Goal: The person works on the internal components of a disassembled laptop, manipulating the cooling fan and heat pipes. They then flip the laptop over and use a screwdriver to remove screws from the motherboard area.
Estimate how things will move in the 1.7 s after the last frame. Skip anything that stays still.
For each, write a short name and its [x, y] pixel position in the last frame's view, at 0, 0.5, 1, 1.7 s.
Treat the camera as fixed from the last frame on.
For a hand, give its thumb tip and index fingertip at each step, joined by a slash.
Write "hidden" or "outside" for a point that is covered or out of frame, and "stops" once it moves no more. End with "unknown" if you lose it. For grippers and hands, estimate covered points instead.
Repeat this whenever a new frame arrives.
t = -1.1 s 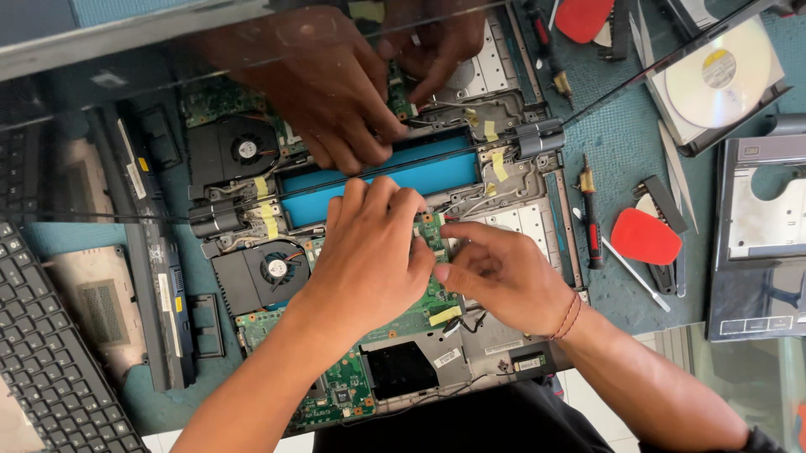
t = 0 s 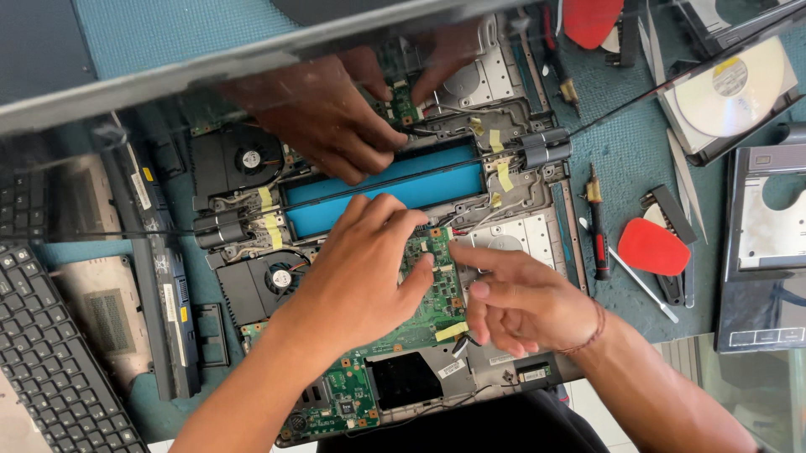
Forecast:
thin black and white laptop wires: [474, 221] [445, 215] stops
left hand: [431, 259]/[424, 219] [470, 282]/[421, 228] [454, 278]/[422, 237] [451, 278]/[420, 257]
right hand: [478, 293]/[441, 252] [467, 215]/[467, 222] [453, 211]/[470, 226] [453, 213]/[470, 221]

